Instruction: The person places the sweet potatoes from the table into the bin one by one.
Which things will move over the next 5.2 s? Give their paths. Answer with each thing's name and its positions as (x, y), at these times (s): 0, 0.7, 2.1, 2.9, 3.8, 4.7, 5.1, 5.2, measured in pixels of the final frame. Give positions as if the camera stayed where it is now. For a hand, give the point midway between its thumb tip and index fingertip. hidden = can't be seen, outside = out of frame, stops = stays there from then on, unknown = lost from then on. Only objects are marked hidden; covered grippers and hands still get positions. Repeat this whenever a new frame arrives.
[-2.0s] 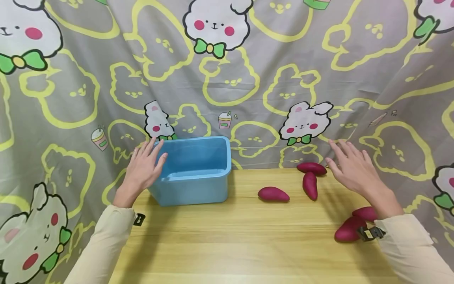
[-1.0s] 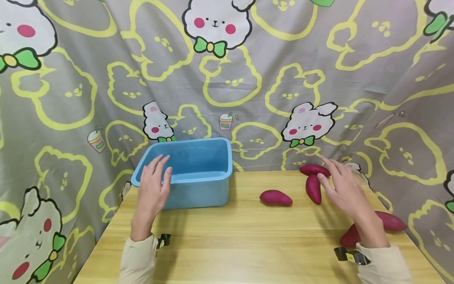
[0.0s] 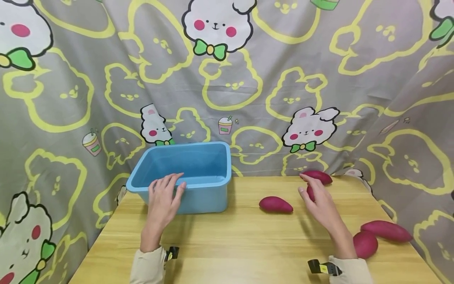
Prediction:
purple sweet potato: (275, 205) (275, 205) (273, 205) (274, 205) (278, 199) (280, 194) stops
left hand: (183, 180) (186, 189) stops
right hand: (302, 182) (288, 189) (269, 205) (272, 205) (278, 198) (280, 194) stops

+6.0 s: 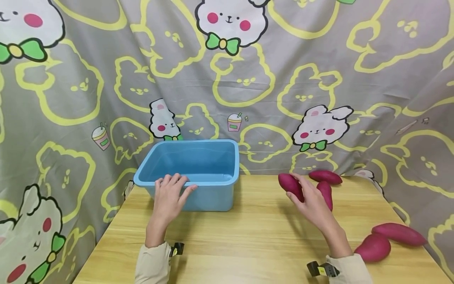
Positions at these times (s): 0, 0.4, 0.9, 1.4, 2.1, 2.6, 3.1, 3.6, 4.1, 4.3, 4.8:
purple sweet potato: (292, 186) (292, 183) (291, 179) (289, 176) (284, 173) (278, 169) (272, 167) (266, 165) (260, 164) (258, 163) (251, 162)
right hand: (291, 185) (291, 182) (290, 177) (288, 175) (282, 171) (277, 168) (270, 165) (264, 165) (258, 163) (256, 163) (252, 163)

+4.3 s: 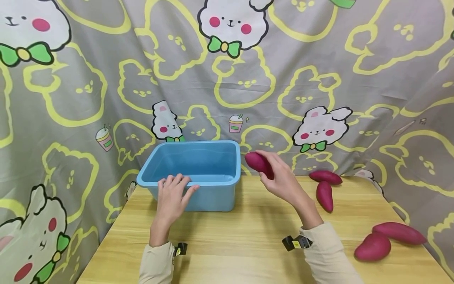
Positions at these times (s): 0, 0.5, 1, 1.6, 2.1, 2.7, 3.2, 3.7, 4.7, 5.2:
purple sweet potato: (260, 163) (253, 162) (245, 160) (236, 160) (229, 161) (223, 162) (217, 164) (214, 166) (206, 178) (206, 178)
right hand: (258, 163) (253, 163) (244, 161) (238, 160) (231, 161) (224, 162) (219, 164) (217, 166) (215, 171) (222, 171)

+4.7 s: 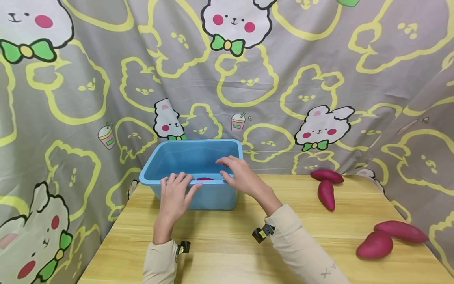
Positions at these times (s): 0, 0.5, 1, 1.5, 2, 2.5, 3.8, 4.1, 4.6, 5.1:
right hand: (217, 169) (225, 170) (238, 177) (254, 182) (269, 185) (284, 185) (322, 179) (328, 181) (331, 186) (331, 189)

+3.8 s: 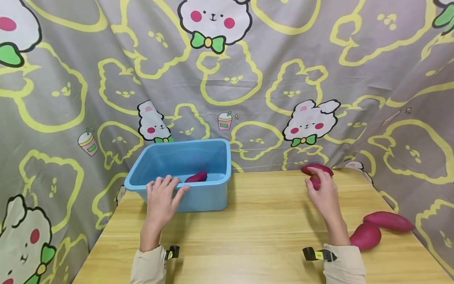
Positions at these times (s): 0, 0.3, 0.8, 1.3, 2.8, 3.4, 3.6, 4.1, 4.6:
purple sweet potato: (317, 188) (317, 188) (316, 188) (317, 188) (316, 188) (316, 187) (315, 186) (317, 183) (317, 178)
right hand: (310, 175) (316, 177) (319, 181) (320, 184) (320, 188) (319, 186) (319, 185) (320, 181) (321, 177)

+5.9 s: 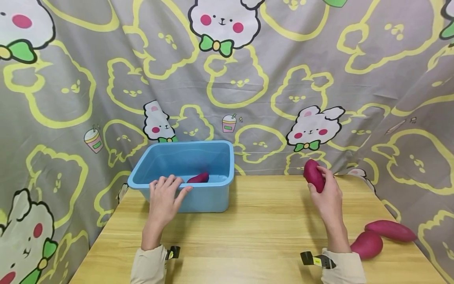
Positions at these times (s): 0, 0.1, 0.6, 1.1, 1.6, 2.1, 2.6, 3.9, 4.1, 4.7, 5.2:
purple sweet potato: (314, 176) (314, 175) (309, 174) (302, 173) (296, 174) (292, 174) (284, 176) (268, 167) (265, 166) (253, 162) (242, 159)
right hand: (317, 176) (316, 176) (311, 175) (304, 175) (297, 176) (293, 177) (285, 178) (267, 169) (264, 168) (252, 164) (240, 162)

